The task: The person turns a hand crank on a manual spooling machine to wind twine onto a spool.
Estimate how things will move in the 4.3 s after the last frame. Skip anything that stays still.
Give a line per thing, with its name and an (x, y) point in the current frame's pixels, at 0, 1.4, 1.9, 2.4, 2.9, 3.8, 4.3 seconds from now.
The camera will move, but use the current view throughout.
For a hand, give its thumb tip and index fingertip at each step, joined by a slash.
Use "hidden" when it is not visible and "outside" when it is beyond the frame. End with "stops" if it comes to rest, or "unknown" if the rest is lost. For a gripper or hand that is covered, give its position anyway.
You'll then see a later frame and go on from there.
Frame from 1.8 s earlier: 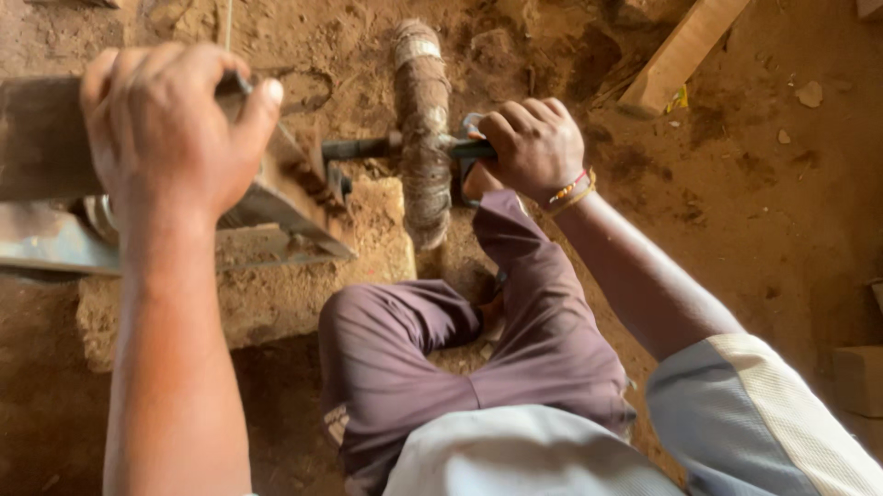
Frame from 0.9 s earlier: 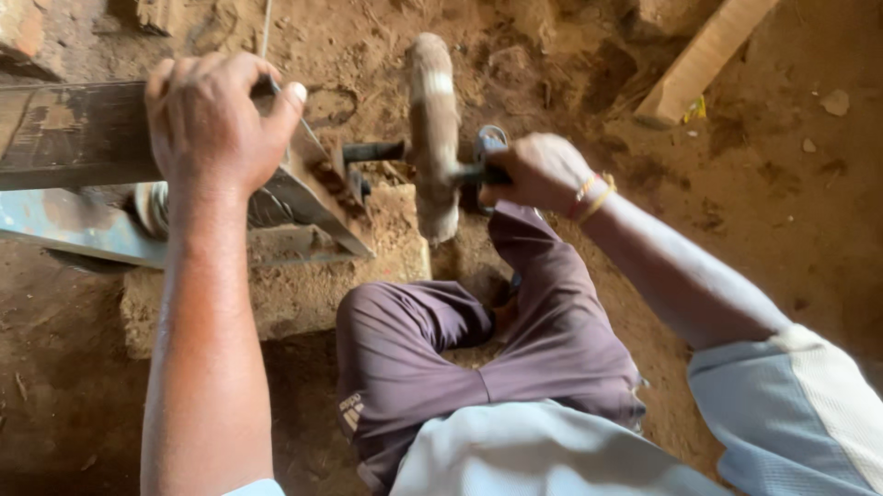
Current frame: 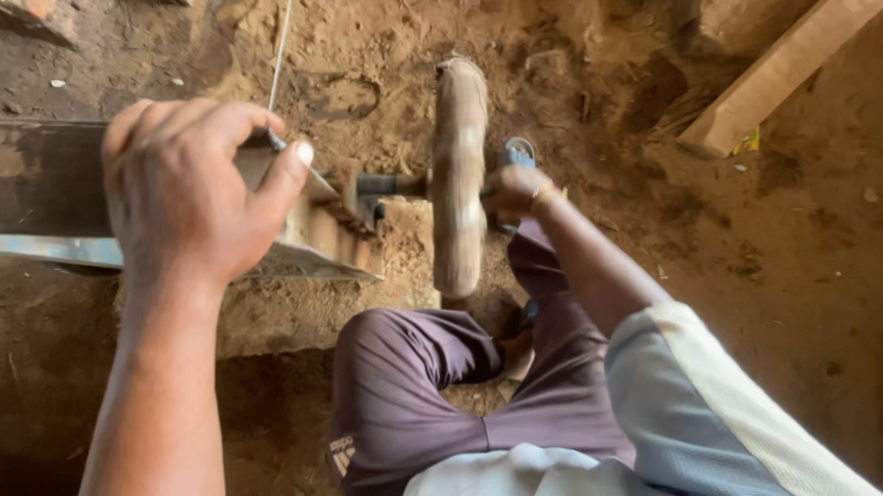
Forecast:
wrapped hand crank wheel with dark handle: (459, 179) (439, 157) (443, 178) (447, 190) (446, 163) (434, 186) (444, 158)
left hand: (290, 149)/(265, 147) (285, 114)/(257, 116) (288, 134)/(258, 130) (291, 155)/(257, 137) (288, 103)/(255, 91) (280, 145)/(248, 135) (270, 97)/(247, 98)
right hand: (498, 216)/(489, 207) (484, 274)/(490, 259) (493, 144)/(523, 134) (476, 194)/(485, 178) (499, 226)/(512, 204) (467, 156)/(489, 169) (495, 240)/(514, 219)

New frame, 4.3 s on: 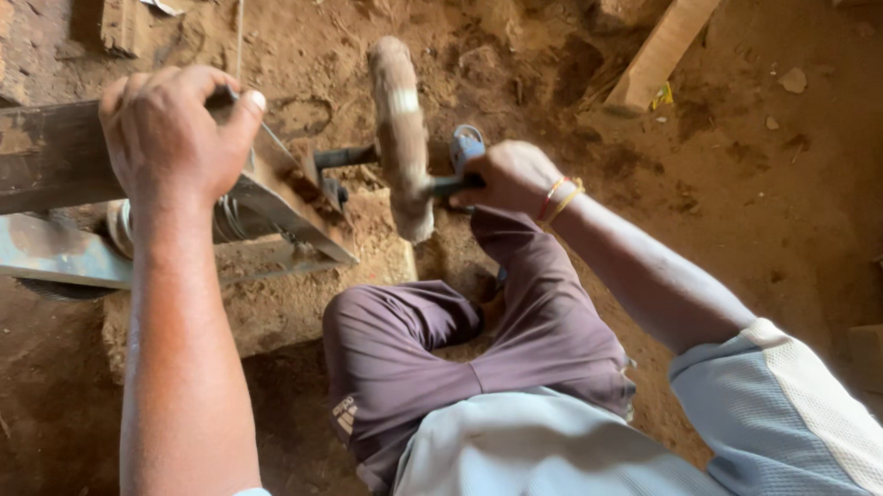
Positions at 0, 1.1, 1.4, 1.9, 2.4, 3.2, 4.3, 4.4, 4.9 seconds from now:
wrapped hand crank wheel with dark handle: (402, 141) (397, 164) (400, 138) (400, 140) (401, 142) (402, 144) (401, 177) (395, 173) (394, 135)
left hand: (246, 98)/(227, 102) (247, 117)/(223, 125) (250, 96)/(228, 99) (240, 117)/(221, 116) (245, 136)/(221, 133) (258, 95)/(231, 94) (246, 132)/(216, 131) (239, 122)/(214, 126) (239, 90)/(221, 88)
right hand: (458, 204)/(472, 185) (444, 246)/(464, 238) (457, 204)/(468, 184) (453, 122)/(477, 117) unknown

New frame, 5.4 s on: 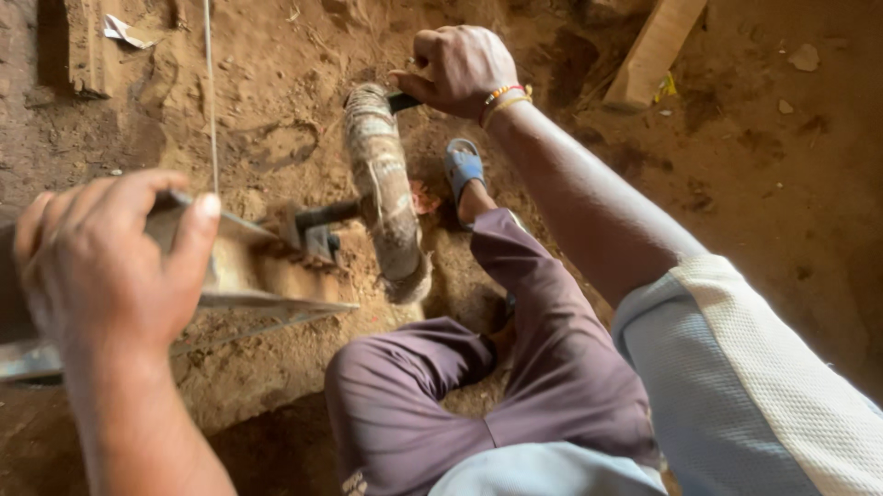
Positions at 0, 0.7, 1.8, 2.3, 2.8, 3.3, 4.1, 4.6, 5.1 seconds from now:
wrapped hand crank wheel with dark handle: (385, 194) (382, 187) (400, 213) (383, 179) (384, 192) (385, 210) (382, 192) (385, 214) (375, 187)
left hand: (205, 203)/(175, 209) (199, 179)/(182, 190) (217, 225)/(178, 218) (199, 161)/(181, 168) (207, 191)/(179, 202) (194, 218)/(166, 221) (197, 192)/(180, 198) (196, 227)/(166, 224) (197, 161)/(178, 171)
right hand: (392, 81)/(431, 69) (437, 271)/(460, 264) (416, 147)/(442, 138) (444, 210)/(460, 193) (394, 66)/(432, 70) (408, 202)/(431, 209) (401, 107)/(444, 99) (412, 184)/(442, 189) (425, 190)/(445, 173)

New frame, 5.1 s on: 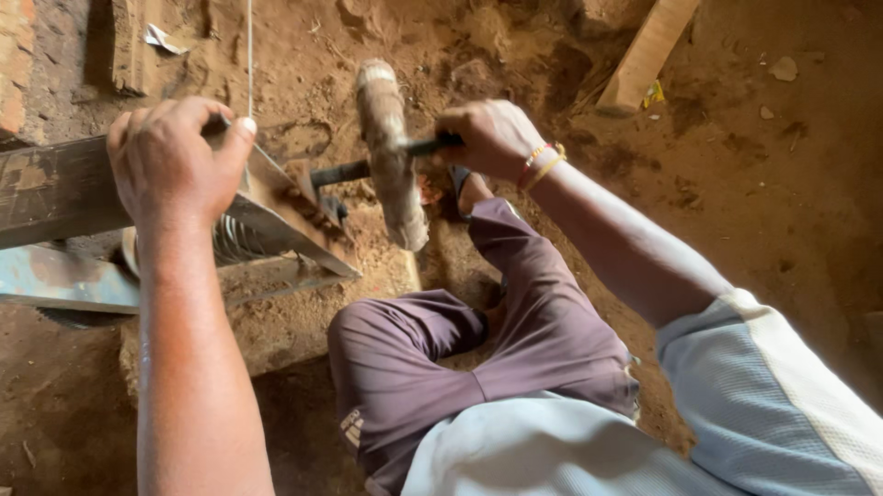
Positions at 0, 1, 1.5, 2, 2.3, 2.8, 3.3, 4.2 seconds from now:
wrapped hand crank wheel with dark handle: (390, 156) (400, 186) (393, 154) (408, 187) (402, 188) (395, 152) (405, 180) (396, 156)
left hand: (242, 120)/(224, 129) (239, 150)/(220, 153) (245, 121)/(225, 124) (247, 158)/(220, 157) (243, 151)/(220, 154) (249, 117)/(227, 119) (249, 149)/(222, 148) (253, 120)/(227, 122)
right hand: (434, 159)/(452, 146) (431, 213)/(457, 234) (432, 144)/(445, 127) (414, 90)/(442, 99) (424, 185)/(447, 201) (427, 160)/(462, 144) (409, 77)/(440, 80) (446, 196)/(457, 181)

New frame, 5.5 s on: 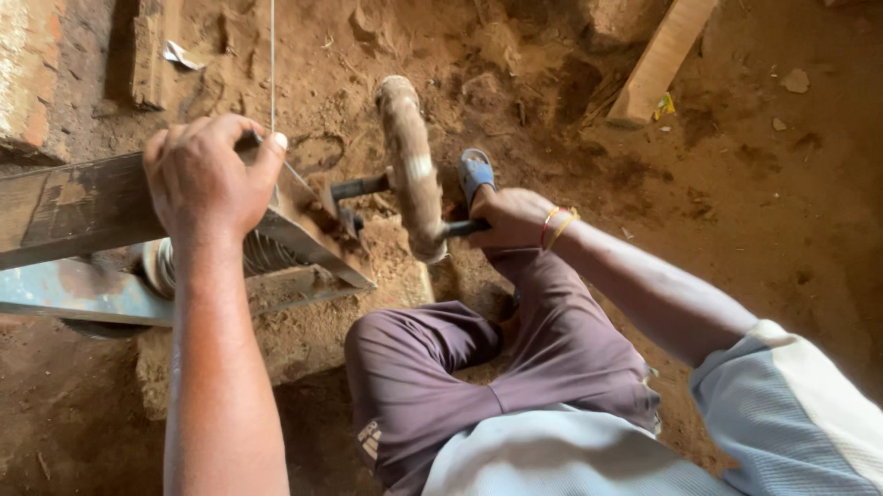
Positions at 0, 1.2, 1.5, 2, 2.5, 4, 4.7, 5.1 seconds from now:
wrapped hand crank wheel with dark handle: (413, 169) (428, 189) (427, 173) (421, 158) (427, 188) (420, 188) (419, 152) (417, 167)
left hand: (274, 133)/(252, 136) (275, 163)/(245, 159) (289, 135)/(265, 139) (284, 117)/(260, 122) (276, 170)/(248, 167) (271, 165)/(246, 162) (272, 116)/(254, 122) (273, 141)/(254, 148)
right hand: (468, 247)/(479, 230) (450, 132)/(459, 132) (468, 247)/(482, 240) (458, 176)/(492, 162) (440, 78)/(464, 82) (437, 112)/(454, 114) (450, 185)/(487, 186) (446, 91)/(475, 90)

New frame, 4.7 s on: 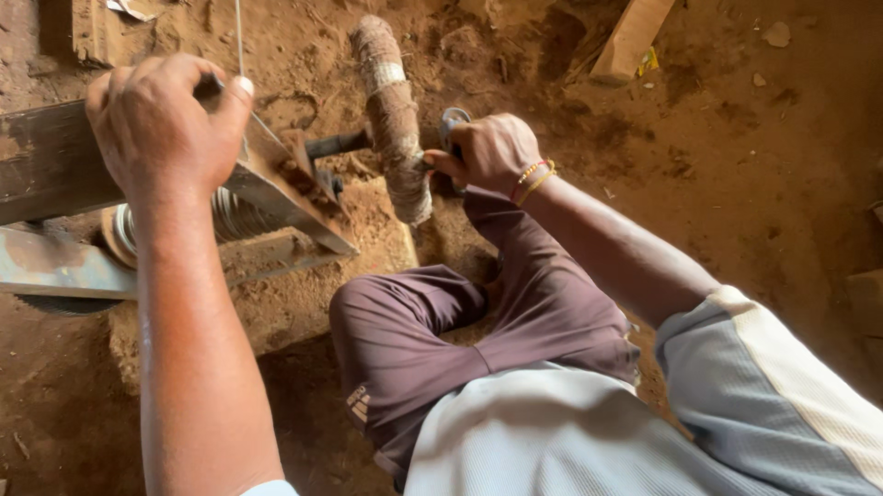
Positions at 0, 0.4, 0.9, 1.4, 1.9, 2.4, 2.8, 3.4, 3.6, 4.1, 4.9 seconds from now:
wrapped hand crank wheel with dark handle: (393, 121) (393, 138) (396, 163) (390, 131) (393, 125) (391, 153) (388, 150) (390, 123) (389, 128) (396, 162) (395, 127)
left hand: (230, 82)/(210, 90) (232, 110)/(212, 119) (233, 140)/(204, 135) (224, 94)/(210, 101) (224, 101)/(210, 101) (228, 130)/(197, 129) (219, 112)/(196, 122) (212, 98)/(205, 100) (219, 108)/(205, 114) (234, 116)/(202, 120) (232, 85)/(210, 87)
right hand: (427, 156)/(466, 157) (419, 54)/(450, 53) (404, 53)/(429, 63) (434, 202)/(455, 206) (428, 104)/(475, 96) (403, 18)/(430, 24) (426, 158)/(445, 168) (439, 133)/(469, 104) (423, 74)/(459, 53) (425, 101)/(432, 102) (460, 131)/(469, 123)

